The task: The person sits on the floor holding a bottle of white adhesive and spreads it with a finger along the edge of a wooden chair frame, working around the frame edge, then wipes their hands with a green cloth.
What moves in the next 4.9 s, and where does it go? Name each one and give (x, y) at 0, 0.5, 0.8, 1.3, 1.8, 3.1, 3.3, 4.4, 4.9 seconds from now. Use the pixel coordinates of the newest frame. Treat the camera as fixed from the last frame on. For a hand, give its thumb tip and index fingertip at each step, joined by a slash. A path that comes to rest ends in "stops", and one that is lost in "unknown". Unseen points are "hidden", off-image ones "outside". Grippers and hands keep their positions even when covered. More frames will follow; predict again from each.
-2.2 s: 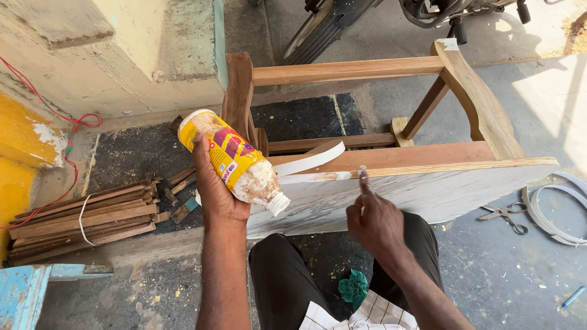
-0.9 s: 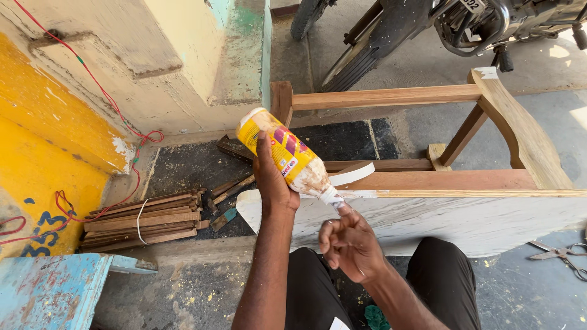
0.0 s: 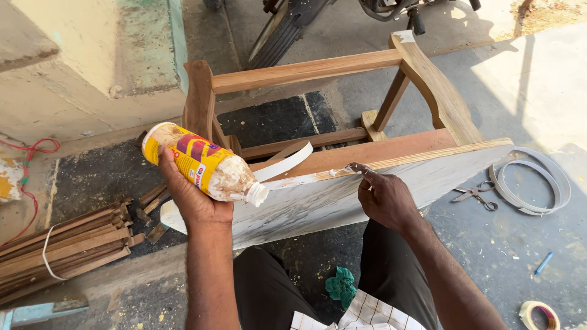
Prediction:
glue bottle with yellow label: (201, 163) (199, 163) (196, 168) (174, 182) (163, 191) (175, 186) (175, 183) (207, 175) (216, 171)
left hand: (158, 150)/(177, 136) (155, 151)/(172, 139) (151, 156)/(169, 141) (121, 171)/(149, 153) (104, 185)/(133, 163) (123, 176)/(147, 156) (124, 174)/(151, 155) (170, 163)/(184, 148) (176, 157)/(193, 142)
right hand: (367, 191)/(355, 171) (327, 222)/(317, 222) (330, 217)/(320, 219) (303, 218)/(292, 219) (282, 217)/(274, 222) (288, 241)/(279, 245) (390, 212)/(379, 178) (383, 209)/(375, 204) (372, 208)/(367, 185)

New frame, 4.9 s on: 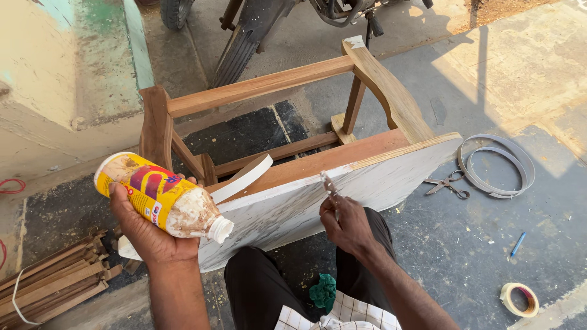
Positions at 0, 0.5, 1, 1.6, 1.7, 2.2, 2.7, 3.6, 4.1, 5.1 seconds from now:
glue bottle with yellow label: (160, 197) (152, 193) (128, 202) (104, 221) (101, 224) (71, 245) (73, 245) (75, 257) (68, 258) (254, 141)
left hand: (107, 190)/(133, 170) (100, 186)/(121, 168) (67, 200)/(93, 180) (37, 225)/(71, 197) (33, 230)/(68, 201) outside/(33, 224) outside/(32, 221) outside/(39, 235) outside/(30, 235) (216, 119)/(233, 113)
right hand: (335, 210)/(329, 187) (314, 208)/(310, 214) (286, 233)/(286, 235) (329, 196)/(331, 187) (341, 193)/(341, 184) (240, 238)/(241, 242) (235, 247)/(229, 213) (244, 230)/(254, 193) (201, 257)/(203, 222) (365, 214)/(347, 192)

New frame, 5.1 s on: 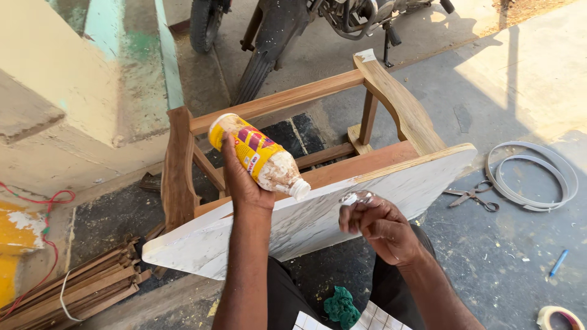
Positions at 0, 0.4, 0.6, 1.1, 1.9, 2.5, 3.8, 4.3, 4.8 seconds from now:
glue bottle with yellow label: (257, 155) (236, 168) (234, 173) (228, 181) (237, 181) (244, 179) (301, 153) stops
left hand: (221, 136)/(239, 129) (201, 153)/(219, 143) (200, 160)/(218, 152) (192, 170)/(210, 157) (204, 165)/(219, 155) (213, 164)/(225, 155) (275, 132)/(287, 130) (274, 135)/(282, 132) (272, 138)/(282, 135)
right hand: (367, 224)/(348, 202) (382, 203)/(355, 175) (386, 179)/(361, 174) (402, 165)/(394, 162) (373, 214)/(359, 199) (374, 209)/(375, 175) (365, 234)/(345, 192) (403, 206)/(407, 171) (385, 209)/(384, 210)

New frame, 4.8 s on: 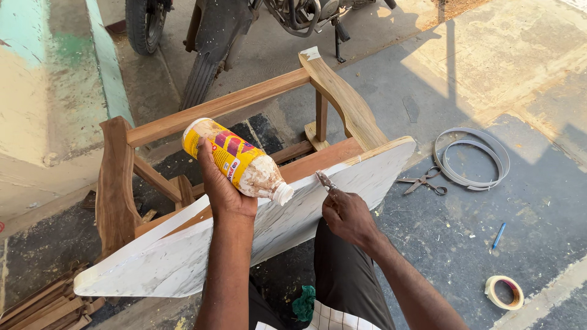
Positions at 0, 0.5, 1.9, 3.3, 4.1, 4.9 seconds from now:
glue bottle with yellow label: (235, 159) (217, 166) (193, 176) (241, 148) (258, 129) (266, 141)
left hand: (198, 145)/(217, 139) (177, 153)/(200, 144) (148, 161)/(172, 149) (204, 132)/(218, 126) (224, 110)/(241, 104) (235, 125)/(247, 118)
right hand: (333, 205)/(333, 206) (345, 190)/(342, 193) (309, 218)/(310, 220) (348, 220)/(325, 188) (383, 193)/(366, 160) (369, 140)/(355, 137)

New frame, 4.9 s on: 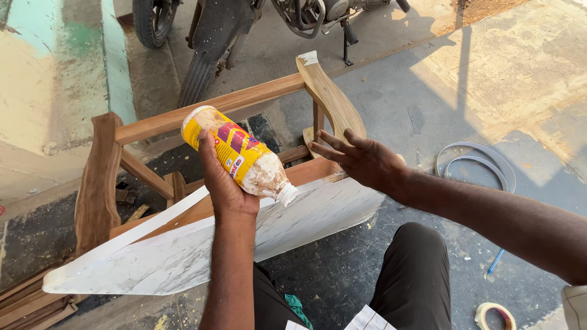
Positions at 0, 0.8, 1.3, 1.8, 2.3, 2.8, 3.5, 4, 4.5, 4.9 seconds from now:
glue bottle with yellow label: (238, 153) (261, 133) (268, 124) (267, 131) (260, 140) (255, 143) (313, 97) (334, 99) (382, 118) (378, 98)
left hand: (200, 137)/(221, 127) (228, 117)/(244, 112) (245, 112)/(257, 97) (236, 116)/(251, 113) (229, 126)/(244, 121) (224, 129)/(240, 123) (302, 80)/(299, 82) (331, 81)/(324, 79) (393, 104)/(379, 89) (391, 99)/(376, 81)
right hand: (355, 155)/(341, 150) (337, 215)/(322, 202) (313, 212)/(292, 183) (364, 208)/(345, 171) (358, 199)/(354, 203) (337, 208)/(336, 213) (404, 210)/(399, 193) (426, 224)/(432, 201) (430, 230)/(434, 208) (433, 230)/(437, 210)

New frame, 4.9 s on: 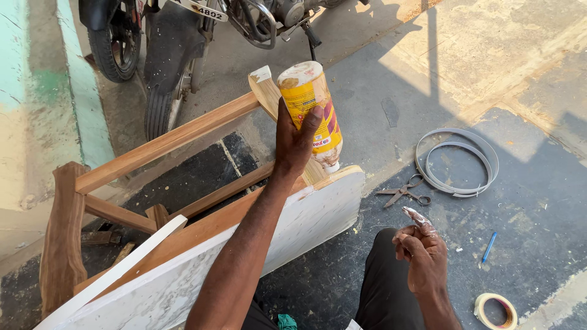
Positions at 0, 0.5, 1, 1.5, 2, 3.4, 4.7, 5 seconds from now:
glue bottle with yellow label: (312, 115) (296, 122) (283, 115) (271, 114) (247, 137) (197, 159) (168, 176) (161, 177)
left hand: (320, 116)/(311, 95) (272, 99)/(290, 99) (254, 91)/(278, 91) (235, 96)/(260, 91) (210, 123)/(235, 119) (149, 152)/(187, 136) (113, 176)/(162, 154) (106, 176)/(154, 153)
right hand: (406, 236)/(408, 212) (375, 232)/(365, 209) (332, 191)/(333, 188) (345, 217)/(335, 193) (365, 187)/(333, 175) (319, 226)/(318, 230) (338, 188)/(320, 165) (272, 250)/(277, 257)

